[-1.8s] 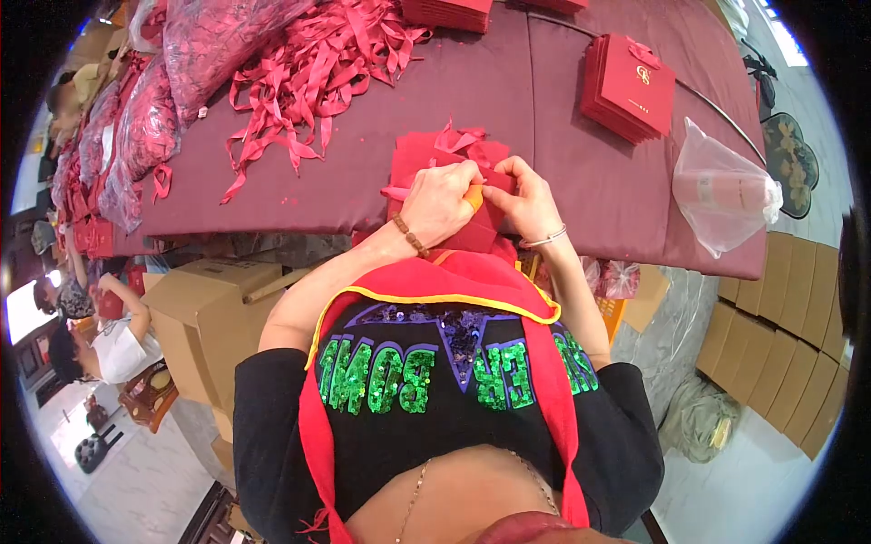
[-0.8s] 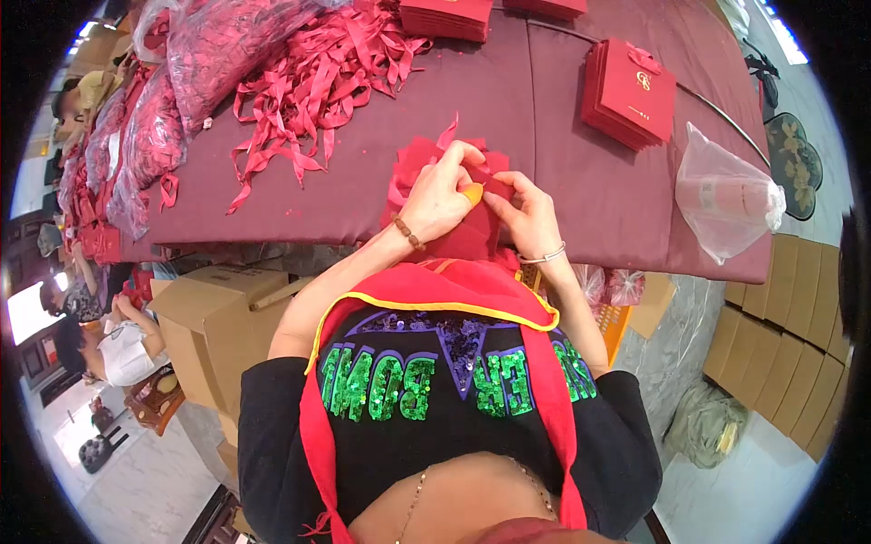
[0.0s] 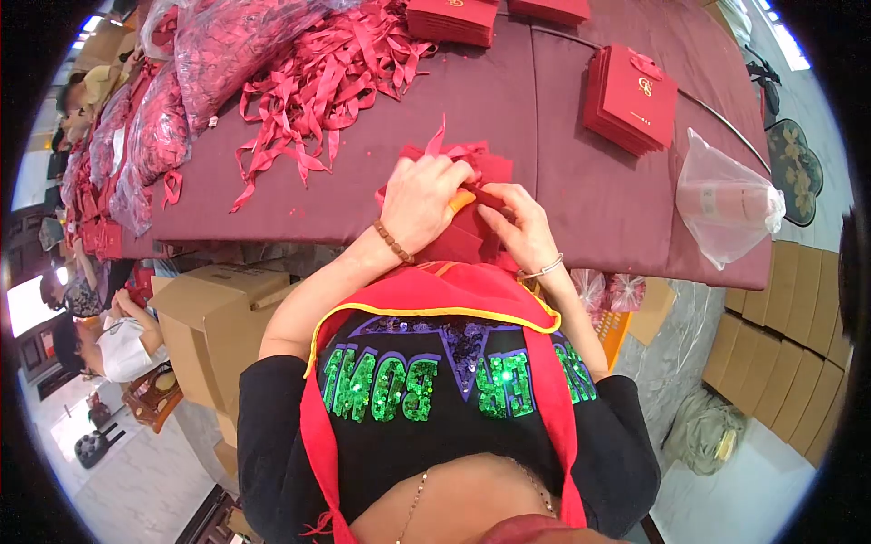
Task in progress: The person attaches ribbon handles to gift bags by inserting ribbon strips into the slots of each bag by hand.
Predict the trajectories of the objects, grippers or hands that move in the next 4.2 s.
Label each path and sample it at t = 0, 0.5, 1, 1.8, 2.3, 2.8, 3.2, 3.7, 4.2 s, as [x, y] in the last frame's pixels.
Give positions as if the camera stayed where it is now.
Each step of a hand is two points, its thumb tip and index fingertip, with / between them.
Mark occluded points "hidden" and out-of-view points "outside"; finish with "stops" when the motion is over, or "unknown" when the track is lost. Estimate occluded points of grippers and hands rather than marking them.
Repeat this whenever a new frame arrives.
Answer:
red gift bag with gold logo: [456, 226] [430, 228] [432, 221] [432, 220] [431, 208] [445, 149] [455, 154] [486, 145] [501, 131]
red gift bag with gold logo: hidden hidden hidden hidden hidden [436, 229] [436, 229] [436, 229] [446, 210]
pink-red ribbon strip: [385, 199] [418, 222] [441, 228] [444, 227] [461, 112] [509, 84] [445, 97] [492, 89] [537, 104]
left hand: [465, 191]/[467, 177] [457, 192]/[447, 192] [453, 124]/[449, 137] [466, 144]/[464, 149] [446, 77]/[455, 72] [459, 160]/[486, 156] [411, 113]/[416, 95] [405, 120]/[411, 113] [423, 177]/[397, 151]
right hand: [484, 210]/[486, 189] [471, 210]/[469, 197] [472, 214]/[477, 195] [471, 211]/[477, 186] [461, 211]/[475, 157] [499, 146]/[528, 90] [527, 134]/[532, 107] [525, 153]/[533, 119] [519, 156]/[533, 135]

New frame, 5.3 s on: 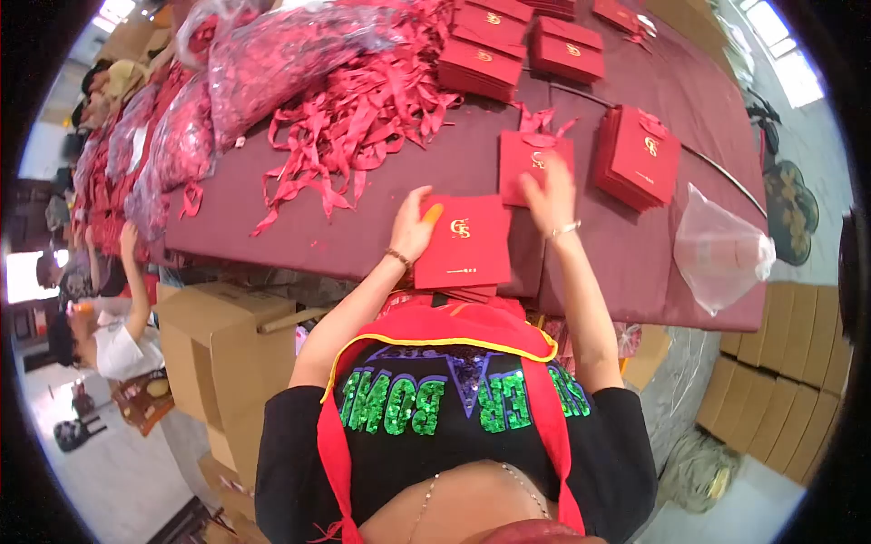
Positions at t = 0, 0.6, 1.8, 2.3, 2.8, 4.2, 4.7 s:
red gift bag with gold logo: [461, 241] [448, 247] [440, 260] [442, 259] [470, 258] [463, 276] [462, 276]
pink-red ribbon strip: hidden hidden hidden [352, 208] [330, 214] [369, 225] [370, 222]
left hand: [438, 207]/[427, 188] [421, 150]/[420, 140] [410, 199]/[412, 189] [340, 233]/[346, 228] [379, 180]/[371, 177] [435, 238]/[436, 230] [439, 237]/[440, 231]
right hand: [524, 181]/[534, 157] [450, 236]/[465, 194] [445, 247]/[459, 224] [440, 247]/[451, 221] [433, 249]/[444, 227] [472, 231]/[469, 221] [465, 240]/[465, 218]

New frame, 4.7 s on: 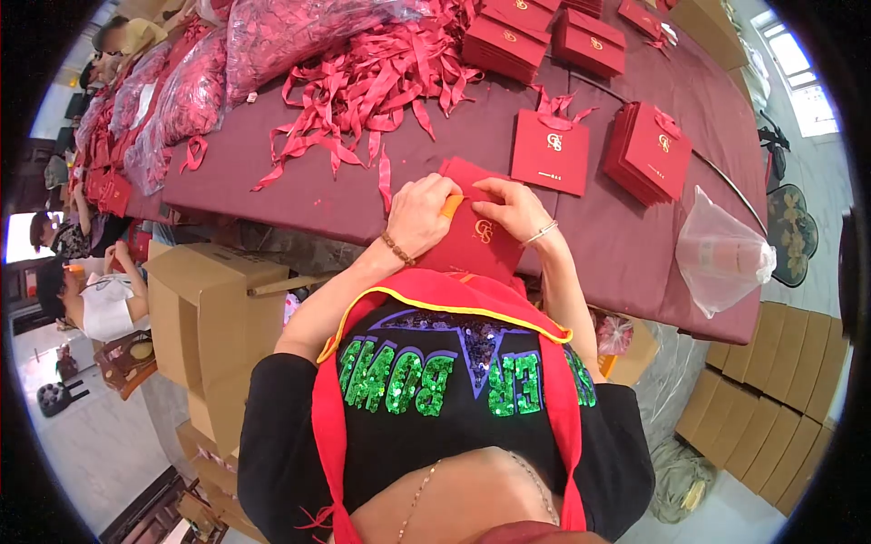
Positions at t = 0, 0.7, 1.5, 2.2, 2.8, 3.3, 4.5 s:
pink-red ribbon strip: [384, 177] [389, 183] [389, 180] [395, 207] [451, 183] [448, 210] [421, 184]
left hand: [453, 199]/[454, 194] [457, 199]/[457, 194] [462, 203]/[461, 197] [450, 207]/[448, 207] [458, 140]/[460, 138] [448, 199]/[448, 192] [387, 138]/[395, 142]
right hand: [478, 207]/[479, 186] [479, 211]/[475, 189] [476, 213]/[473, 189] [459, 223]/[468, 209] [455, 215]/[457, 203] [508, 225]/[516, 207] [497, 214]/[507, 203]

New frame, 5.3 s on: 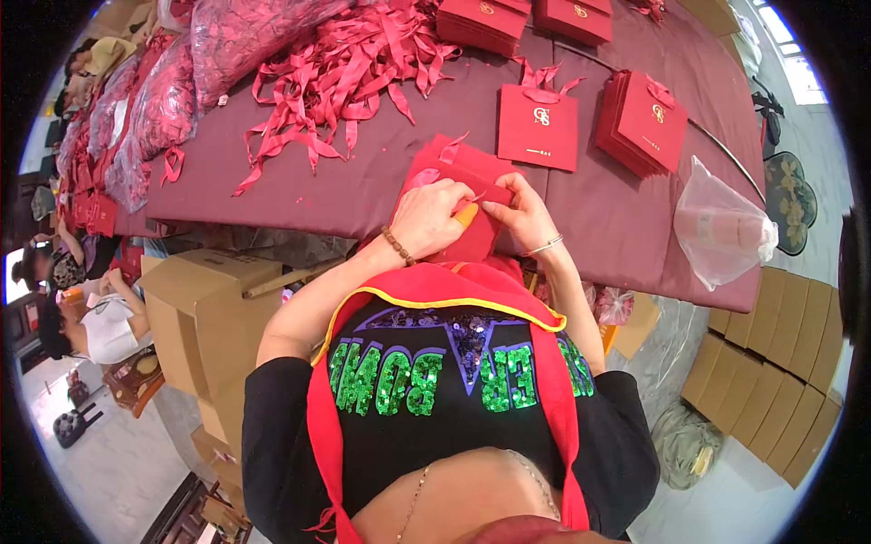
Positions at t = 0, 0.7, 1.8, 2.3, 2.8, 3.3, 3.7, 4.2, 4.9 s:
red gift bag with gold logo: [456, 218] [458, 221] [458, 223] [458, 227] [436, 231] [434, 226] [433, 225] [430, 227] [479, 199]
pink-red ribbon strip: [425, 180] [420, 180] [423, 179] [420, 171] [429, 238] [428, 229] [426, 229] [441, 131] [492, 125]
left hand: [469, 206]/[466, 199] [470, 200]/[464, 199] [470, 201]/[465, 199] [479, 199]/[471, 189] [468, 191]/[450, 189] [462, 154]/[456, 160] [469, 158]/[466, 166] [445, 88]/[451, 92] [445, 151]/[444, 136]
right hand: [486, 206]/[493, 189] [487, 204]/[492, 192] [488, 207]/[489, 193] [487, 206]/[488, 192] [474, 211]/[474, 196] [475, 211]/[479, 199] [470, 210]/[475, 196] [466, 213]/[470, 197] [536, 171]/[547, 148]

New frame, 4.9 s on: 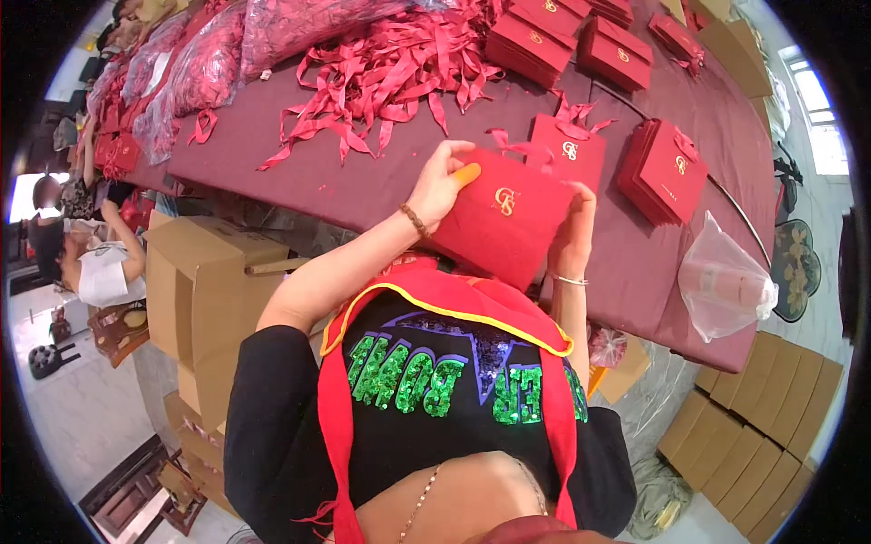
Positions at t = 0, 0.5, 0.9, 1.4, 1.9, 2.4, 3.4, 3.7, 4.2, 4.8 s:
red gift bag with gold logo: [499, 218] [480, 230] [474, 236] [476, 240] [472, 240] [473, 244] [476, 243] stops
pink-red ribbon strip: [524, 150] [482, 162] [483, 161] [477, 164] [475, 164] [490, 171] [522, 196] [528, 203] [519, 186] [522, 190]
pink-red ribbon strip: hidden [429, 106] [424, 138] [429, 153] [426, 153] [431, 140] [452, 216] [455, 218] [420, 173] [466, 233]
left hand: [475, 166]/[476, 152] [437, 133]/[441, 124] [404, 215]/[405, 208] [464, 202]/[458, 199] [462, 200]/[455, 198] [470, 207]/[470, 188] [474, 178]/[465, 147] [471, 184]/[466, 142] [353, 196]/[389, 152] [499, 210]/[506, 216]
right hand: [558, 200]/[571, 180] [507, 217]/[519, 203] [485, 213]/[497, 190] [484, 213]/[494, 193] [479, 214]/[483, 192] [481, 215]/[489, 198] [493, 232]/[500, 208] [515, 247]/[526, 223] [513, 228]/[524, 213] [516, 229]/[524, 216]

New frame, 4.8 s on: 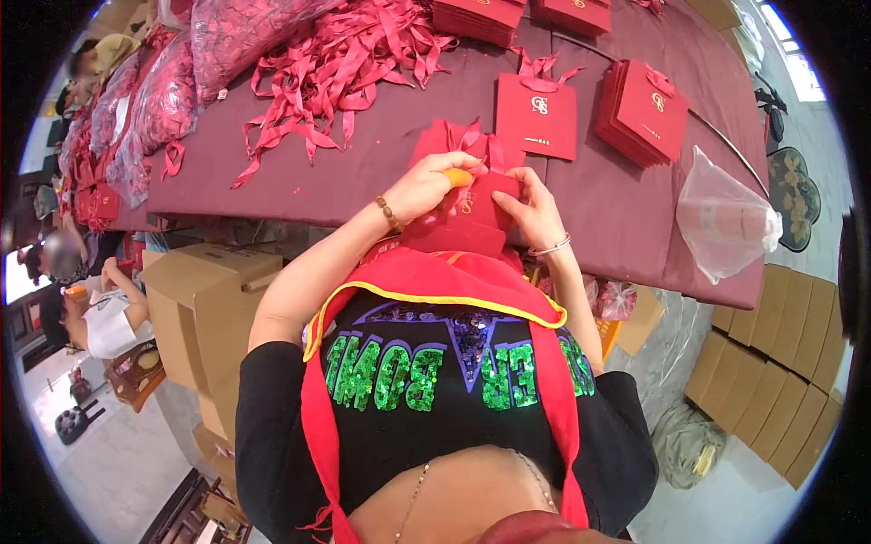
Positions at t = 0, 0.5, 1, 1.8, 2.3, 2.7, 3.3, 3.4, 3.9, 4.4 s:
red gift bag with gold logo: [460, 214] [467, 216] [470, 217] [455, 224] [448, 223] [448, 212] [443, 211] [445, 216] [471, 151] [546, 103]
pink-red ribbon strip: [494, 152] [498, 155] [501, 156] [496, 156] [513, 166] [500, 165] [504, 160] [501, 161] [508, 92] [512, 36]
pink-red ribbon strip: [442, 207] [409, 192] [413, 191] [470, 192] [445, 212] [429, 216] [439, 205] [474, 134] [533, 133] [554, 60]
left hand: [472, 177]/[481, 182] [482, 188]/[478, 184] [486, 189]/[476, 187] [484, 197]/[479, 176] [488, 175]/[481, 177] [439, 98]/[443, 100] [505, 144]/[493, 145] [484, 85]/[480, 92] [452, 119]/[466, 121] [498, 94]/[497, 76]
right hand: [496, 194]/[503, 179] [495, 194]/[502, 182] [495, 194]/[508, 180] [492, 202]/[495, 188] [490, 199]/[495, 189] [488, 201]/[494, 193] [482, 206]/[494, 172] [480, 208]/[497, 166] [527, 157]/[560, 121] [563, 126]/[592, 98]

